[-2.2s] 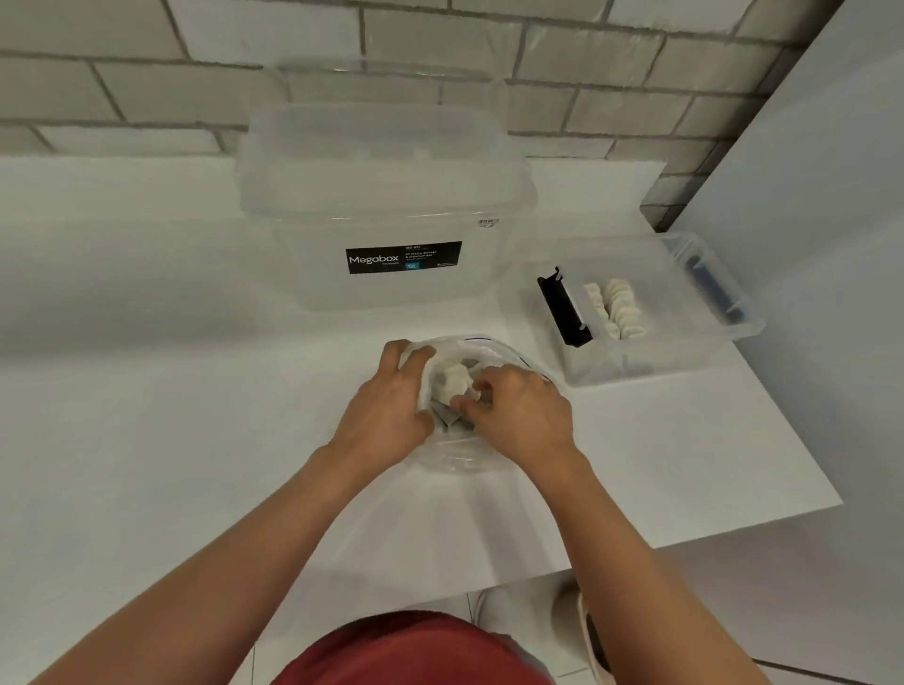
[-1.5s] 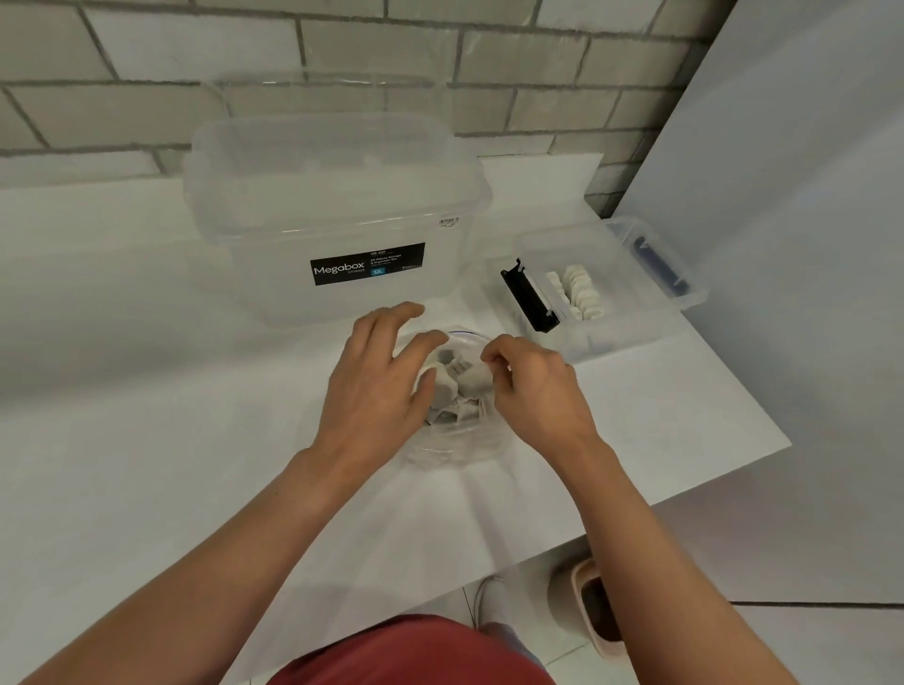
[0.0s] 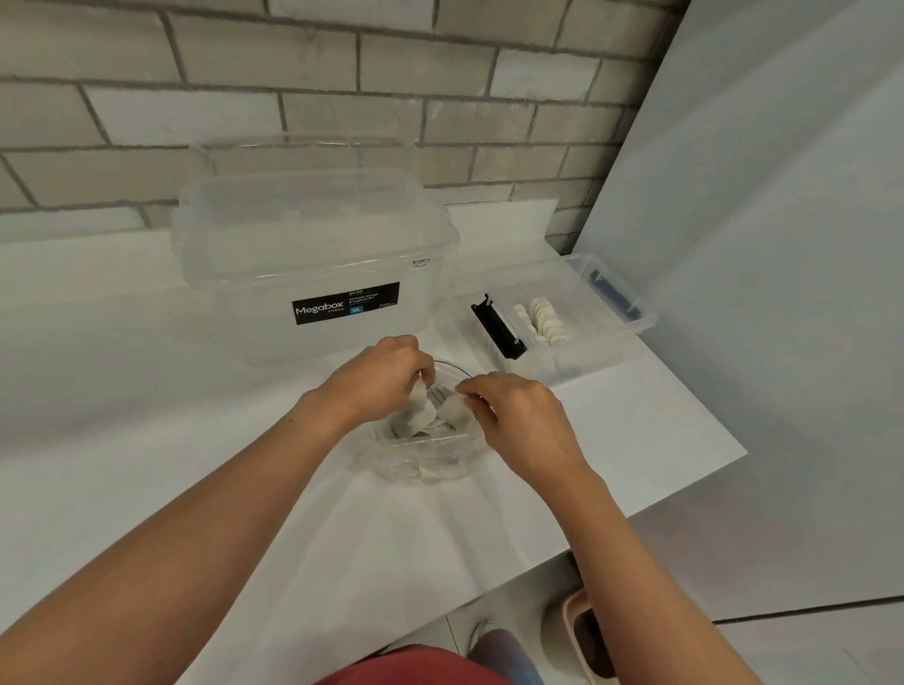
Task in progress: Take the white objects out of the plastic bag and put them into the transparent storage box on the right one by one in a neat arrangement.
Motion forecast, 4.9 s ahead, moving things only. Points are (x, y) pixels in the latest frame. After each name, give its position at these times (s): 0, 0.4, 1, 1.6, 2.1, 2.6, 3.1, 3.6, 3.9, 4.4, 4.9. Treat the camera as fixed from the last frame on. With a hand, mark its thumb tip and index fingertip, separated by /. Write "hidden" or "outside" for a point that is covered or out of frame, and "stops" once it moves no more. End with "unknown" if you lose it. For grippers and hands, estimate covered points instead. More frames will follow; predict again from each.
small white sachet: (453, 411) (504, 388) (601, 274) (565, 309) (574, 300) (574, 300) (574, 300) hidden hidden hidden hidden
small white sachet: (418, 408) (424, 407) (446, 362) (453, 346) (489, 330) (569, 318) (567, 317) (566, 316) (563, 308) stops
left hand: (406, 372)/(428, 383) (421, 371)/(441, 372) (458, 334)/(481, 324) (452, 329)/(475, 316) (484, 318)/(506, 288) (578, 297)/(586, 233) (555, 335)/(550, 337) (550, 333)/(543, 336) (548, 333)/(542, 336) (547, 334)/(542, 334) (407, 394)/(398, 376)
right hand: (473, 400)/(459, 394) (526, 371)/(518, 363) (614, 256)/(600, 263) (582, 284)/(568, 287) (573, 254)/(569, 250) (576, 302)/(566, 303) (591, 277)/(580, 281) (587, 290)/(577, 290) (592, 289)/(582, 288) (590, 288)/(583, 281) (492, 361)/(489, 361)

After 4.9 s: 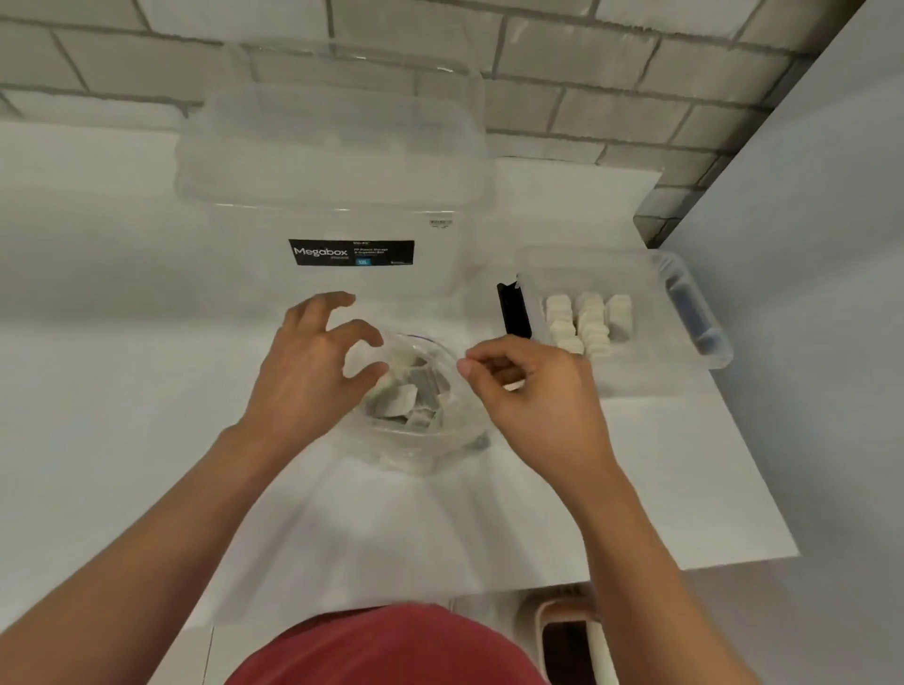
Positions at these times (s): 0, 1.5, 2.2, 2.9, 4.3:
clear plastic zip bag: (414, 405) (373, 419) (363, 418) (440, 382) (440, 382)
small white sachet: hidden hidden hidden (424, 406) (618, 315)
small white sachet: hidden hidden hidden (367, 408) (524, 299)
left hand: (382, 371)/(377, 348) (389, 408)/(396, 410) (374, 423)/(373, 412) (370, 371)/(376, 381) (516, 280)/(512, 289)
right hand: (471, 365)/(466, 364) (454, 403)/(456, 406) (439, 394)/(438, 397) (439, 394)/(433, 395) (653, 310)/(650, 308)

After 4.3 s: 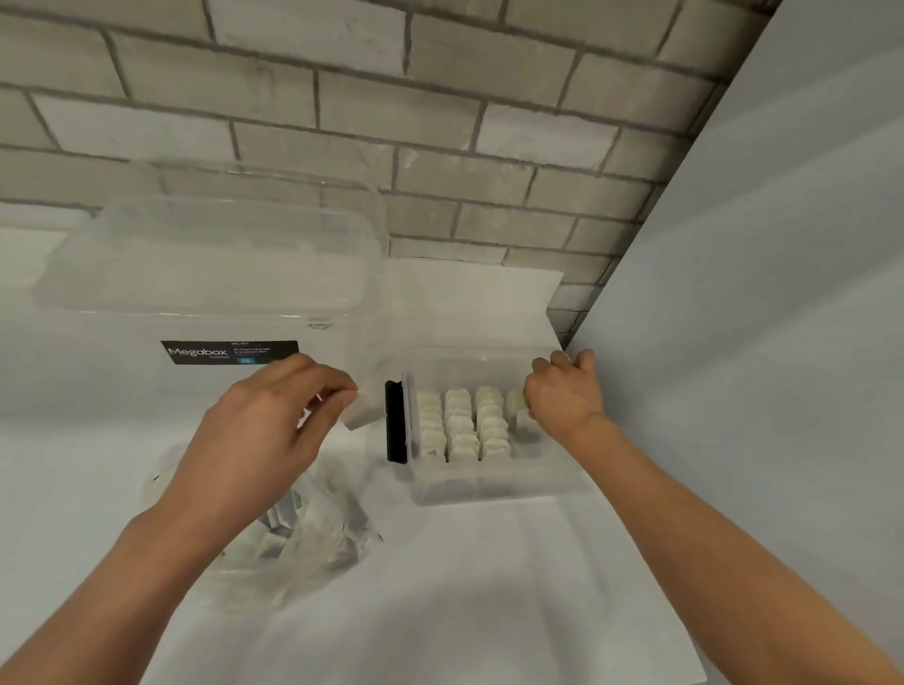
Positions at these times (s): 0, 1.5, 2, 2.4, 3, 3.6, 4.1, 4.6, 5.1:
clear plastic zip bag: (290, 534) (290, 534) (290, 534) (290, 534) (303, 538) (303, 543) (304, 539) (319, 515) (324, 515)
small white sachet: (360, 410) (536, 435) (529, 427) stops
small white sachet: hidden hidden hidden hidden hidden hidden (273, 564) (306, 509) (534, 390)
left hand: (347, 392)/(353, 398) (535, 407)/(535, 409) (509, 388)/(508, 383) (243, 507)/(247, 483) (224, 560)/(250, 476) (232, 594)/(248, 479) (236, 585)/(251, 478) (261, 555)/(247, 456) (278, 547)/(269, 458)
right hand: (548, 404)/(546, 402) (586, 418)/(586, 406) (573, 421)/(582, 402) (326, 510)/(321, 490) (322, 543)/(338, 516) (262, 560)/(254, 555) (275, 551)/(257, 554) (319, 504)/(300, 493) (549, 390)/(541, 388)

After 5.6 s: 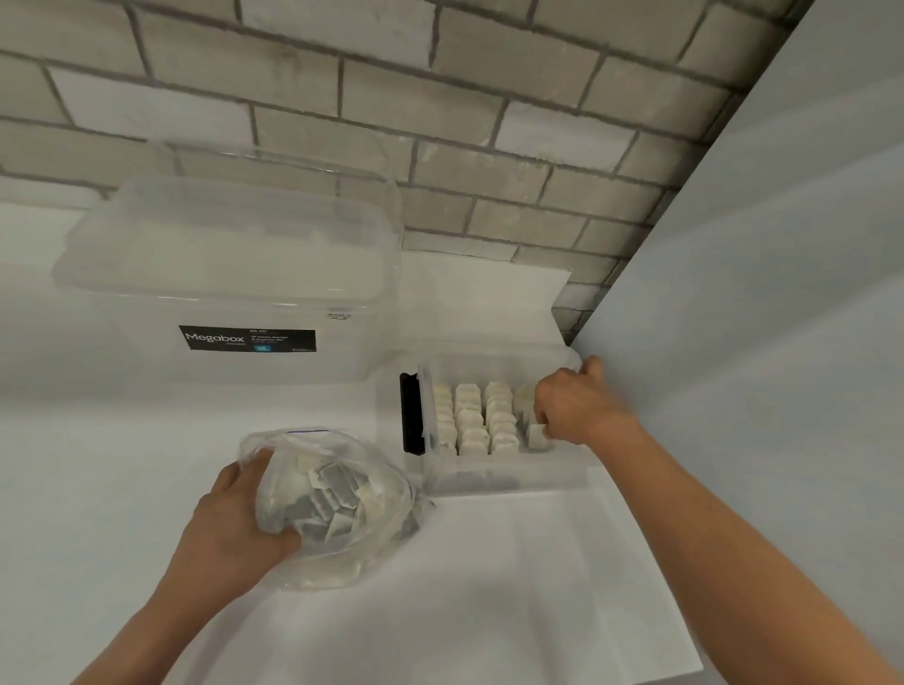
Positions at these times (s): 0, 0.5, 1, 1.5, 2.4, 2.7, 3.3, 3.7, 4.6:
clear plastic zip bag: (335, 506) (333, 503) (318, 508) (291, 526) (256, 551) (256, 556) (260, 549) (271, 544) (339, 527)
small white sachet: (537, 435) (537, 434) (528, 437) (517, 440) (517, 440) (517, 440) (517, 440) (517, 440) hidden
small white sachet: hidden hidden hidden hidden hidden (273, 555) (276, 543) (263, 537) (543, 442)
left hand: (293, 532)/(282, 446) (292, 531)/(282, 449) (290, 535)/(275, 442) (250, 546)/(296, 488) (247, 601)/(276, 525) (261, 560)/(269, 537) (267, 568)/(276, 525) (273, 565)/(285, 519) (299, 557)/(306, 486)
right hand: (562, 419)/(564, 421) (574, 432)/(565, 423) (390, 445)/(382, 437) (353, 518)/(351, 508) (288, 563)/(279, 562) (284, 543)/(266, 534) (298, 531)/(274, 525) (283, 520)/(269, 522) (564, 424)/(554, 432)

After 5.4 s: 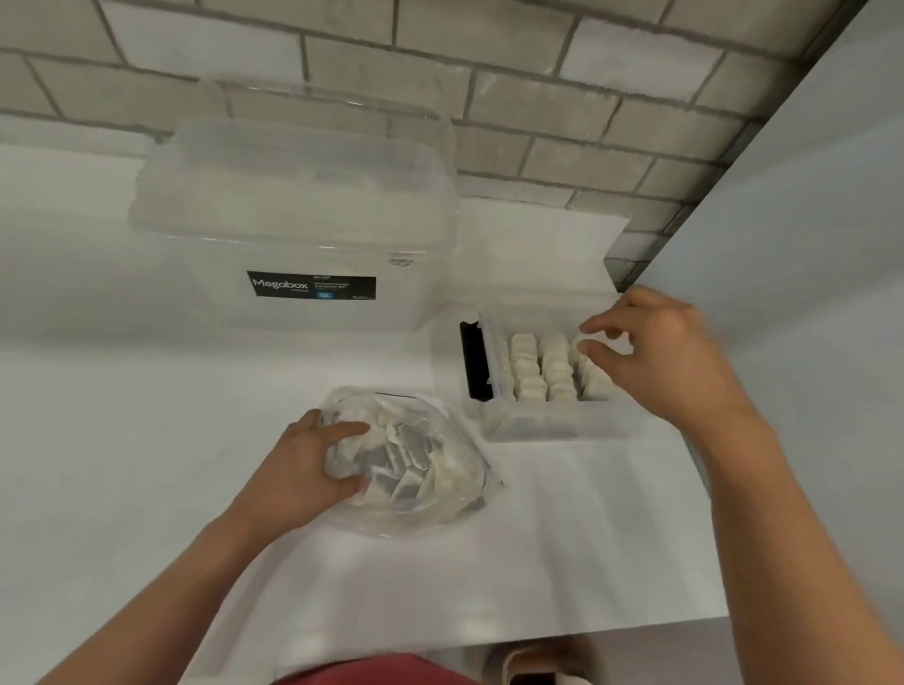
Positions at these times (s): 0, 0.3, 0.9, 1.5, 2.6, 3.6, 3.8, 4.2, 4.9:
clear plastic zip bag: (405, 460) (383, 450) (376, 474) (361, 474) (381, 471) (409, 470) (409, 468) (409, 468) (376, 462)
small white sachet: hidden hidden hidden (371, 474) (395, 456) (604, 392) (602, 391) (599, 388) (584, 393)
left hand: (372, 478)/(369, 425) (359, 478)/(365, 415) (341, 521)/(353, 426) (341, 489)/(343, 438) (359, 500)/(358, 421) (370, 500)/(368, 418) (370, 500)/(371, 419) (368, 499)/(368, 418) (316, 477)/(351, 434)
right hand: (583, 346)/(583, 331) (382, 465)/(366, 468) (357, 499)/(354, 481) (386, 468)/(376, 468) (400, 439)/(389, 441) (620, 370)/(609, 375) (620, 361)/(608, 362) (624, 362)/(611, 353) (408, 480)/(408, 487)

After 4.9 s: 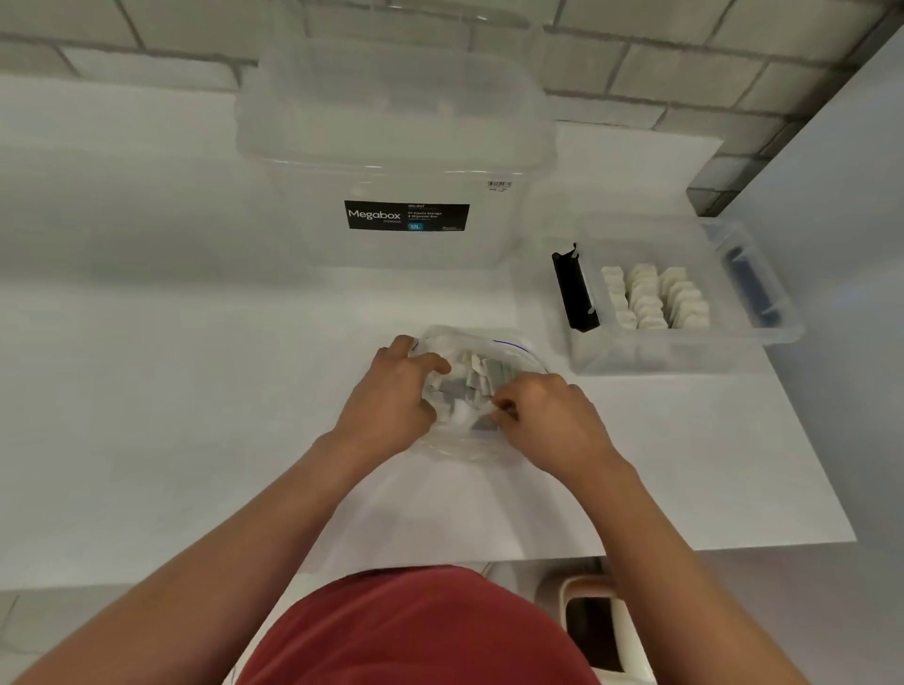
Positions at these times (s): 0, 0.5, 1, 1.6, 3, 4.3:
clear plastic zip bag: (473, 391) (466, 402) (447, 399) (463, 395) (493, 397) (464, 396)
small white sachet: hidden (444, 408) (457, 385) (460, 395) (691, 326) (676, 323)
left hand: (418, 404)/(447, 366) (418, 423)/(437, 350) (444, 429)/(440, 366) (444, 406)/(449, 399) (465, 399)/(446, 349) (429, 412)/(436, 349)
right hand: (505, 408)/(504, 416) (434, 418)/(437, 403) (471, 404)/(478, 403) (472, 396)/(466, 365) (728, 298)/(707, 293) (443, 388)/(464, 402)

